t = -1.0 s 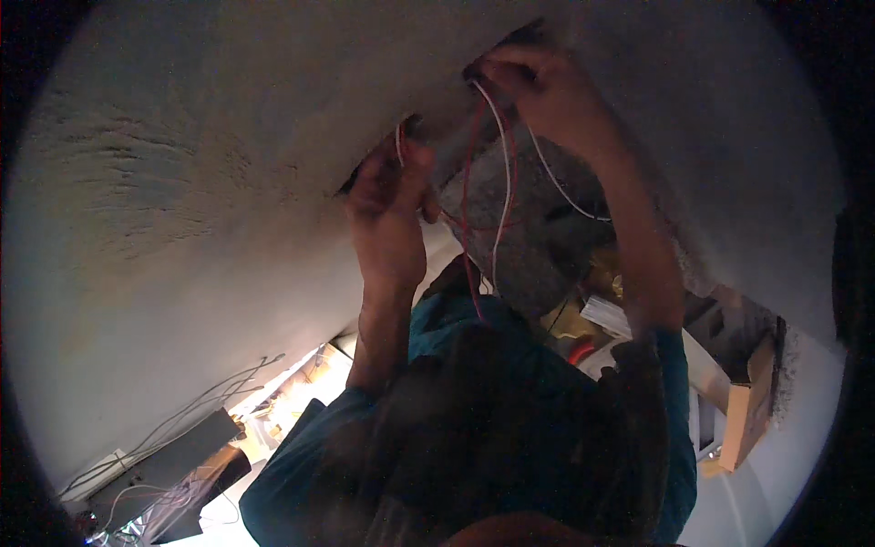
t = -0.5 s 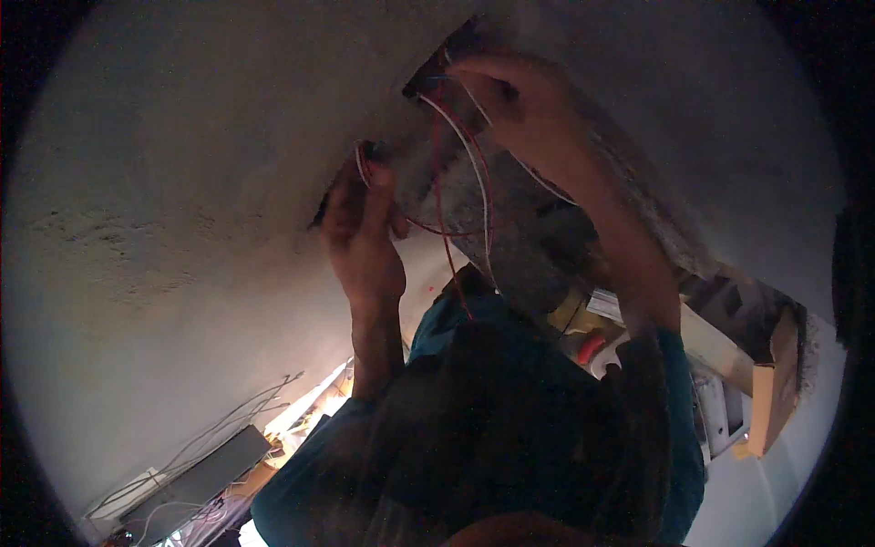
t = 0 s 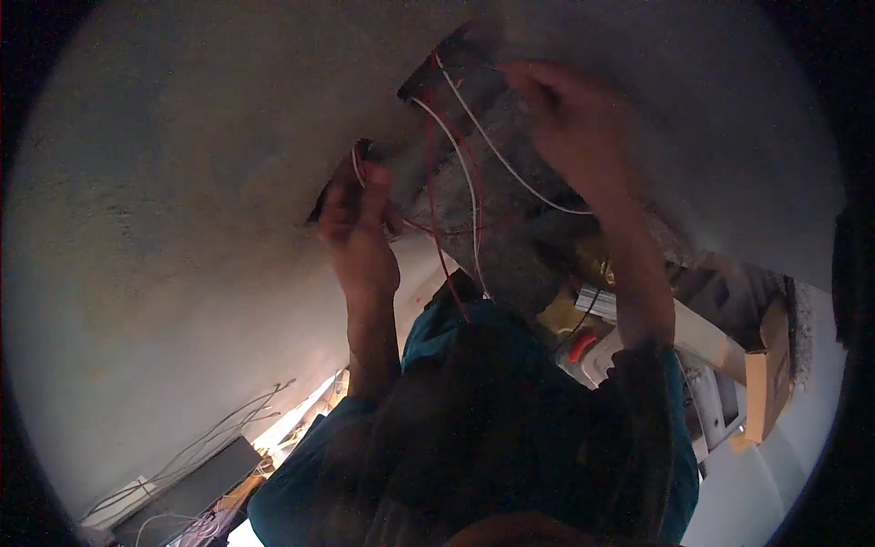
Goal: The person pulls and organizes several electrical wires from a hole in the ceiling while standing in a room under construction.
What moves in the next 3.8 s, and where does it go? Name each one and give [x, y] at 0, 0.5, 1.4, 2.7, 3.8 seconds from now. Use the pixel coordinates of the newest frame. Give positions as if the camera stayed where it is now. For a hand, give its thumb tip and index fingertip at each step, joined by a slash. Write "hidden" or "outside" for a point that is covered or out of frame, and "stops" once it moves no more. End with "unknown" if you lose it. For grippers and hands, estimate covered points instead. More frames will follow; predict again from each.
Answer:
thin dark green wire: [489, 68] [466, 69] [454, 78] [450, 80] hidden
right hand: [518, 83]/[508, 69] [491, 79]/[480, 65] [487, 89]/[472, 74] [477, 95]/[462, 78] [457, 106]/[423, 81]

